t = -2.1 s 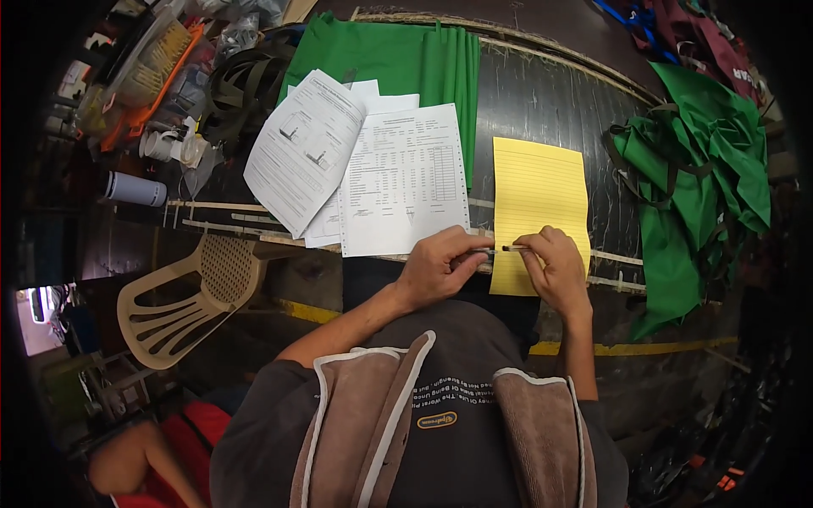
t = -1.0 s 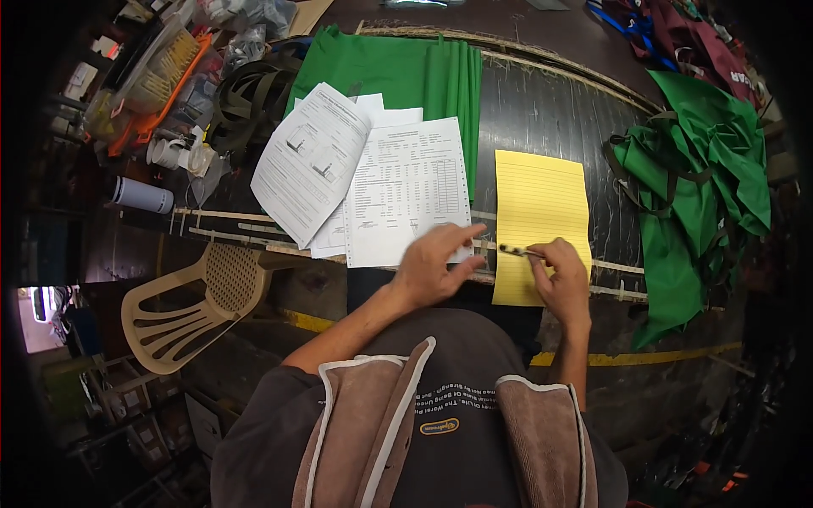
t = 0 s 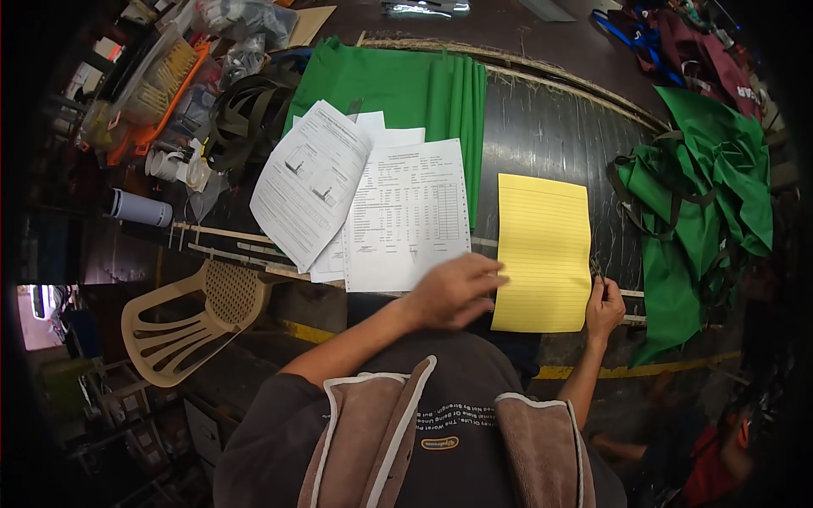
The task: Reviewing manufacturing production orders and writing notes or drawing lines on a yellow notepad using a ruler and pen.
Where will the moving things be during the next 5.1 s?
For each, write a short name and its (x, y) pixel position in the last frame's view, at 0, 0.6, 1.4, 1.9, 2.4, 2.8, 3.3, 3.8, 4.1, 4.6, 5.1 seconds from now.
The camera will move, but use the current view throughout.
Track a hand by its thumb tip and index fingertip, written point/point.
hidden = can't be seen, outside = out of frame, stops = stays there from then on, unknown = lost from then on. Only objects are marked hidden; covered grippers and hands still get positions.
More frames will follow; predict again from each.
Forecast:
pen with black cap: (598, 276) (599, 279) (597, 276) (598, 257) (462, 236) (464, 232) (466, 228) (570, 223) (637, 249) (622, 245) (619, 242)
yellow lined paper: (544, 253) (546, 258) (549, 252) (547, 249) (527, 298) stops
clipped order form packet with perforated edge: (406, 218) (406, 218) (406, 218) (406, 218) (405, 219) (400, 221) (398, 217) (490, 192) (574, 185) (552, 192) (548, 193)
white ProGear order form packet: (399, 136) (399, 136) (399, 136) (399, 136) (399, 136) (399, 136) (399, 136) (399, 136) (399, 136) (399, 136) (378, 202)
left hand: (485, 304)/(505, 278) (494, 316)/(523, 299) (497, 313)/(518, 300) (386, 253)/(373, 218) (259, 201)/(239, 208) (263, 213)/(257, 207) (443, 282)/(447, 268) (353, 252)/(350, 234) (396, 264)/(392, 222) (433, 259)/(428, 228) (343, 226)/(346, 237)
right hand: (600, 278)/(601, 279) (596, 281)/(598, 291) (593, 284)/(593, 292) (589, 266)/(592, 284) (461, 245)/(470, 244) (454, 245)/(454, 242) (466, 235)/(458, 239) (547, 234)/(540, 225) (611, 250)/(607, 240) (596, 249)/(591, 238) (592, 248)/(589, 238)

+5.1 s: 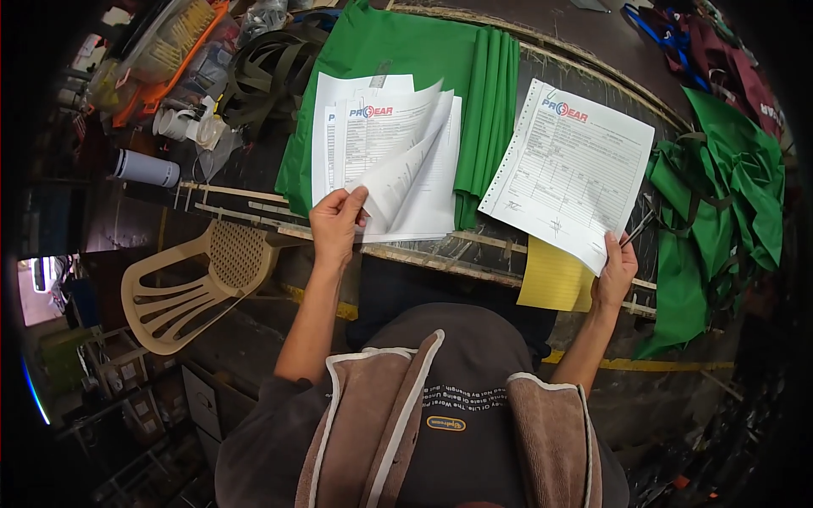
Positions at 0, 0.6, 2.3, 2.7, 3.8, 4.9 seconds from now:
left hand: (362, 187)/(364, 199) (287, 190)/(267, 169) (276, 193)/(267, 170) (438, 235)/(442, 216) (425, 220)/(421, 216) (372, 193)/(367, 187)

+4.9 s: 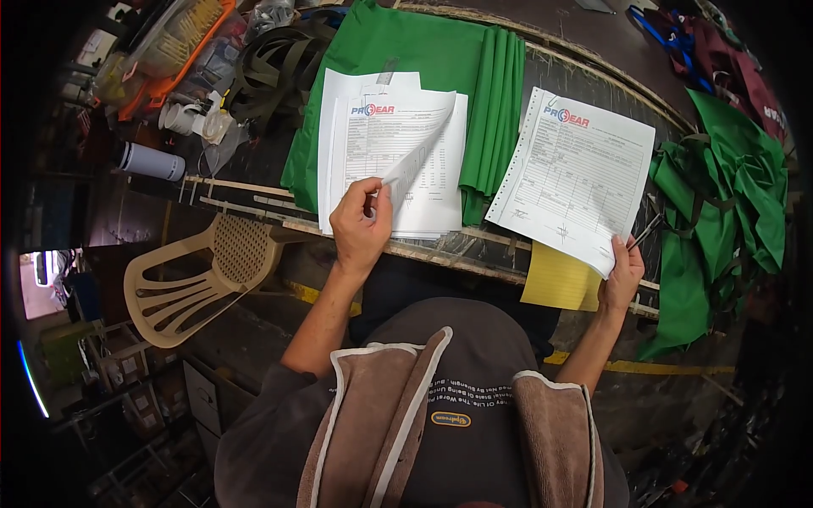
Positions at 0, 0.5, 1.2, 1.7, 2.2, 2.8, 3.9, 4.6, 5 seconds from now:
pen with black cap: hidden (645, 234) (645, 234) (594, 217) (621, 208) (612, 215) (560, 190) (559, 188) (576, 206)
yellow lined paper: (560, 276) (560, 276) (560, 276) (560, 276) (568, 230) (568, 232) (560, 240) (568, 236) (568, 236)
clipped order form packet with perforated edge: hidden (575, 178) (571, 174) (501, 181) (406, 195) stops
white ProGear order form packet: (403, 163) (405, 161) (406, 161) (414, 112) stops
left hand: (382, 188)/(377, 182) (238, 170)/(236, 171) (266, 167)/(243, 159) (390, 188)/(397, 172) (361, 209)/(346, 182) (514, 222)/(516, 185) (445, 118)/(439, 114) (423, 49)/(419, 35) (459, 275)/(467, 243)

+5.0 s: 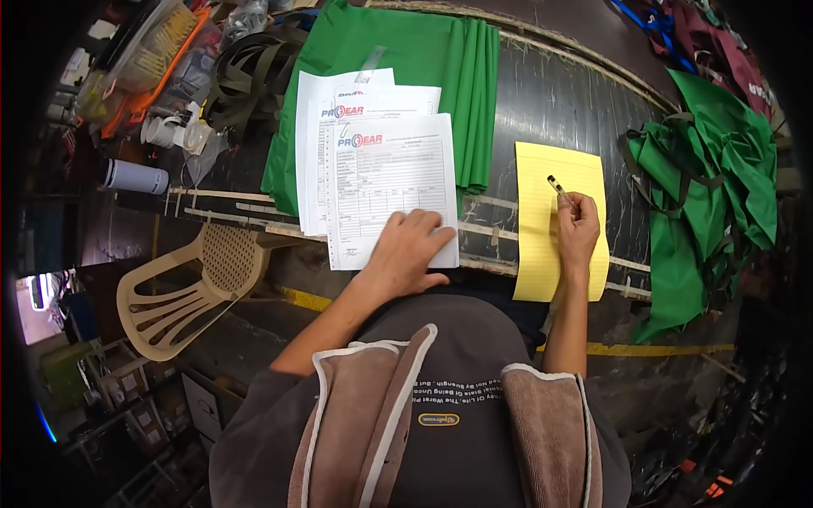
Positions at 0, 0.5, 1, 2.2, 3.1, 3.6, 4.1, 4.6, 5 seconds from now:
clipped order form packet with perforated edge: (391, 192) (389, 184) (386, 185) (382, 175) stops
left hand: (445, 269)/(452, 236) (406, 235)/(398, 229) (408, 253)/(436, 234) (426, 239)/(428, 231) (301, 223)/(271, 204) (399, 244)/(398, 235) (248, 212)/(231, 209) (412, 252)/(414, 231) (373, 225)/(368, 228)

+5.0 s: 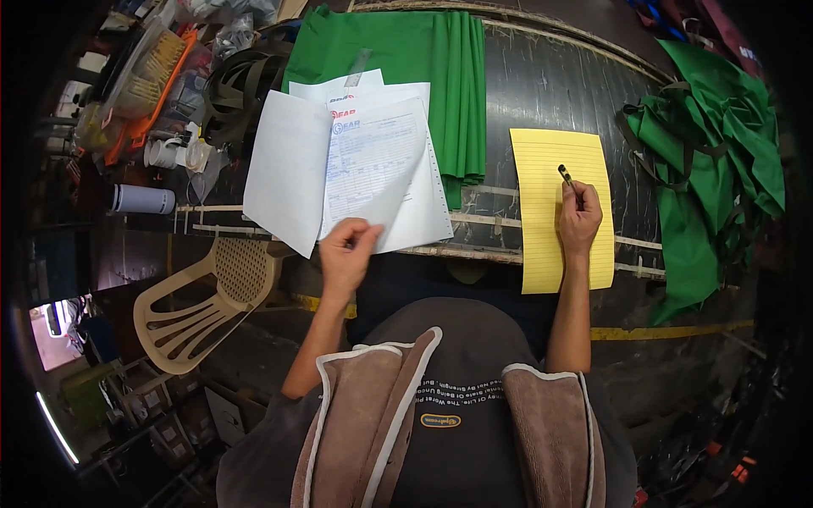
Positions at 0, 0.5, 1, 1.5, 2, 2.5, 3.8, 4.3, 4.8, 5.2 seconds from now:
pen with black cap: (569, 184) (619, 204) (627, 219) (624, 217) (624, 217) (623, 215) (620, 214) (621, 213) (625, 220) (618, 195)
left hand: (374, 227)/(369, 229) (226, 228)/(207, 227) (416, 244)/(413, 219) (411, 229)/(408, 225) (235, 208)/(240, 214) (382, 223)/(372, 202) (236, 216)/(244, 222) (236, 221)/(217, 219) (523, 246)/(536, 209) (534, 229)/(539, 192)
right hand: (565, 184)/(566, 186) (601, 192)/(585, 191) (633, 207)/(605, 190) (628, 203)/(603, 188) (627, 202)/(601, 188) (626, 200)/(600, 188) (622, 197)/(596, 187) (621, 196)/(596, 186) (625, 201)/(603, 192) (600, 171)/(599, 161)

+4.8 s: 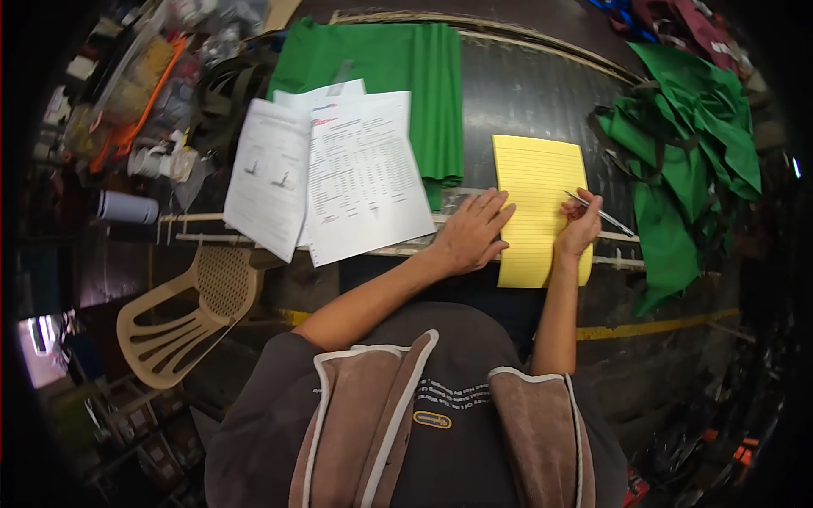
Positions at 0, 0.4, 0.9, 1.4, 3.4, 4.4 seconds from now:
pen with black cap: (600, 213) (591, 190) (586, 194) (592, 196) (553, 175) (584, 169)
left hand: (501, 244)/(511, 207) (511, 227)/(514, 191) (511, 224)/(511, 184) (512, 223)/(510, 184) (506, 220)/(505, 185) (505, 217)/(504, 186)
right hand: (598, 195)/(576, 188) (572, 167)/(570, 158) (570, 172)/(572, 162) (577, 175)/(577, 166) (526, 161)/(522, 156) (557, 150)/(554, 144)

